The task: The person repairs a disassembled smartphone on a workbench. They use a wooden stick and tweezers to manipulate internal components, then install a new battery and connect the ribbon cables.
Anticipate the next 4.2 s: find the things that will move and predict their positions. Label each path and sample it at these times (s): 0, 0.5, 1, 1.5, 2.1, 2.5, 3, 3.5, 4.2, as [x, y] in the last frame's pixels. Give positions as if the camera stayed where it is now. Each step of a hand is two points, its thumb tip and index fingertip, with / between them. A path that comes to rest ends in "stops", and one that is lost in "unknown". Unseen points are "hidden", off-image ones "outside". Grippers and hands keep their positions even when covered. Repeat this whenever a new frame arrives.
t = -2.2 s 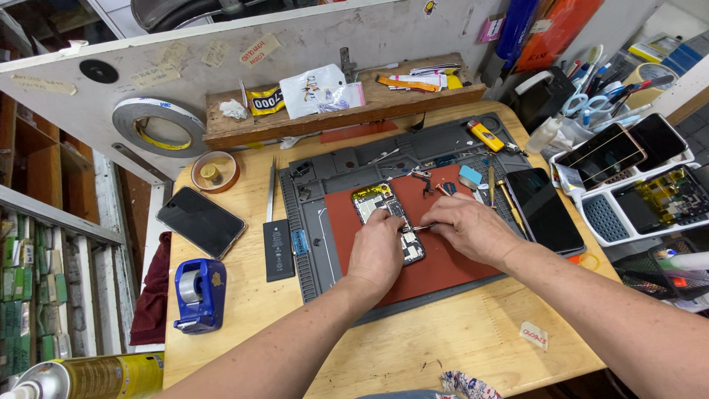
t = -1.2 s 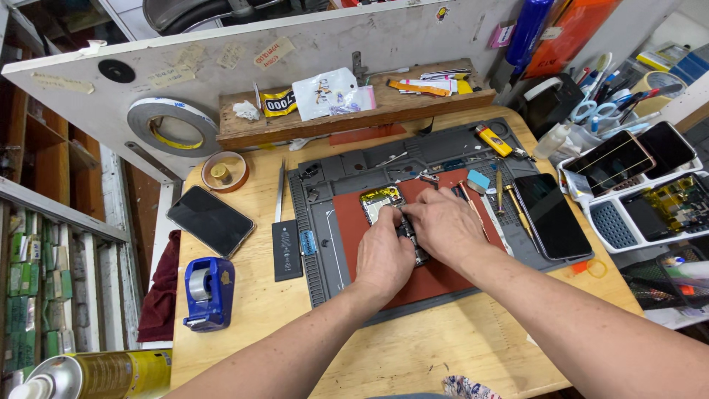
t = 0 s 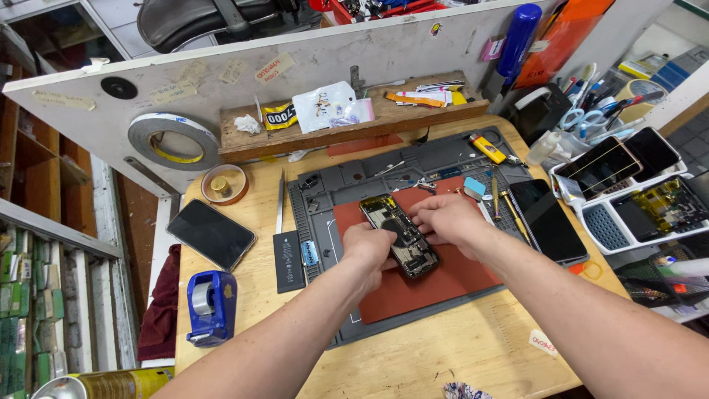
metal tweezers: hidden hidden hidden [439, 211] [443, 218] [439, 230] [426, 233] [420, 234] [420, 234]
left hand: [392, 232]/[392, 228] [415, 217]/[407, 214] [399, 222]/[402, 218] [390, 234]/[396, 225] [392, 247]/[399, 250] [403, 257]/[411, 268] [411, 264]/[412, 250] [411, 262]/[406, 247] [415, 264]/[404, 246]
right hand: [422, 212]/[412, 212] [437, 223]/[425, 213] [424, 220]/[410, 214] [442, 213]/[441, 205] [449, 231]/[453, 220] [437, 238]/[434, 229] [435, 241]/[432, 232] [434, 246]/[426, 234] [432, 247]/[424, 233]

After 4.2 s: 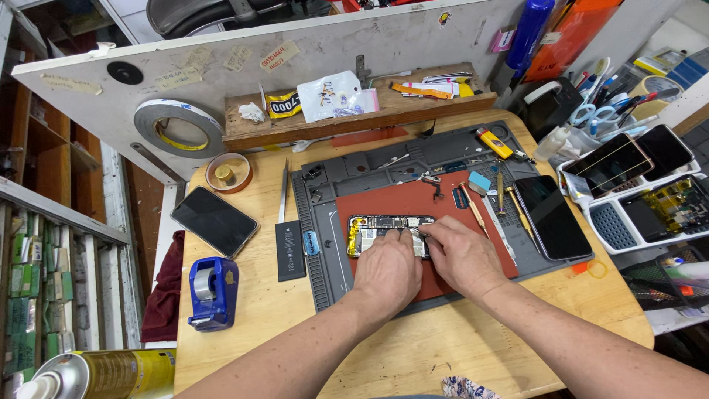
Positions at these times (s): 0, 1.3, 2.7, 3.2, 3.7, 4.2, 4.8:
left hand: [413, 259]/[403, 241] [414, 260]/[403, 236] [414, 261]/[403, 238] [412, 259]/[403, 236] [415, 261]/[404, 229] stops

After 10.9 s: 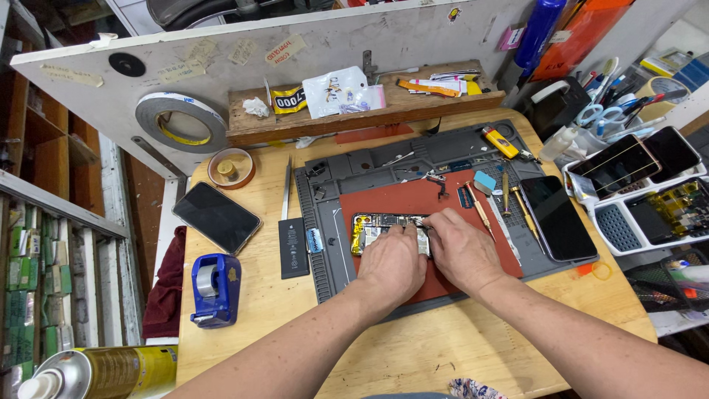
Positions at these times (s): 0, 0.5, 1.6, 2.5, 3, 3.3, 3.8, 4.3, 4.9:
opened smartphone with exposed internals: [394, 234] [395, 235] [393, 239] [397, 215] [395, 221] stops
left hand: [419, 258]/[408, 236] [420, 257]/[409, 232] [400, 249]/[404, 263] [392, 223]/[398, 215] [405, 228]/[398, 217] [406, 230]/[401, 215] [405, 231]/[401, 218] stops
right hand: [433, 236]/[430, 225] [433, 235]/[430, 227] [426, 224]/[420, 215] [416, 220]/[417, 216] [412, 223]/[412, 215] stops

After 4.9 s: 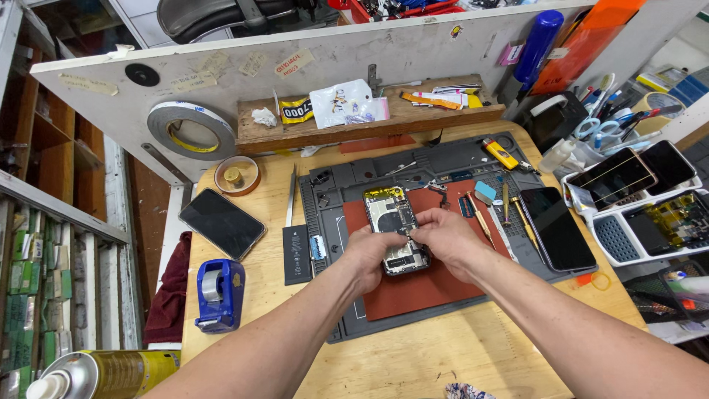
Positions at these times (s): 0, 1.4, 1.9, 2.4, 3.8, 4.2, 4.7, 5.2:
opened smartphone with exposed internals: [395, 231] [394, 230] [393, 228] [382, 224] [390, 226] [393, 227] [401, 230] [401, 239]
left hand: [405, 239]/[401, 228] [407, 237]/[400, 229] [405, 240]/[398, 230] [394, 228]/[397, 227] [393, 225]/[398, 227] [396, 226]/[400, 228] [399, 227]/[407, 229] [392, 235]/[398, 236]
right hand: [412, 232]/[410, 225] [411, 234]/[411, 223] [413, 235]/[412, 223] [412, 242]/[410, 231] [413, 245]/[412, 233] [412, 248]/[412, 240] [423, 231]/[415, 234] [415, 238]/[408, 240]

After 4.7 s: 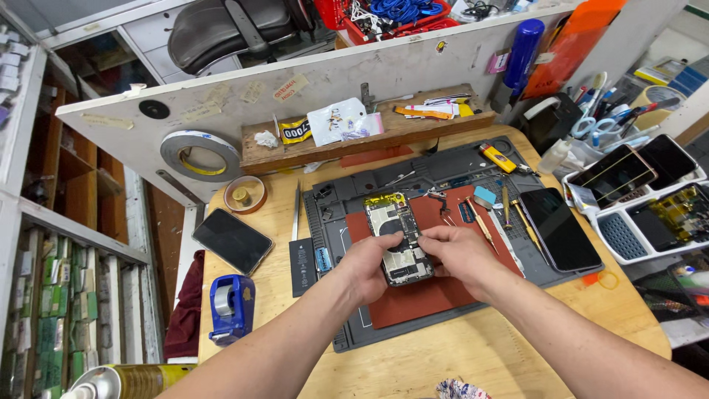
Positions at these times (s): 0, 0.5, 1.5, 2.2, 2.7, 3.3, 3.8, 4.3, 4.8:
small black ribbon cable assembly: [439, 198] [439, 198] [439, 198] [434, 192] [392, 229] [392, 225] [394, 221] stops
left hand: [398, 235]/[407, 236] [393, 243]/[399, 244] [354, 223]/[352, 222] [373, 246]/[377, 246] [371, 231]/[373, 228] [380, 235]/[383, 236] [380, 229]/[367, 224] [385, 223]/[377, 211] [383, 221]/[380, 213]
right hand: [422, 238]/[415, 241] [414, 245]/[408, 247] [421, 253]/[429, 245] [444, 208]/[441, 200] [412, 241]/[413, 237] [412, 232]/[409, 228] [413, 224]/[412, 222] stops

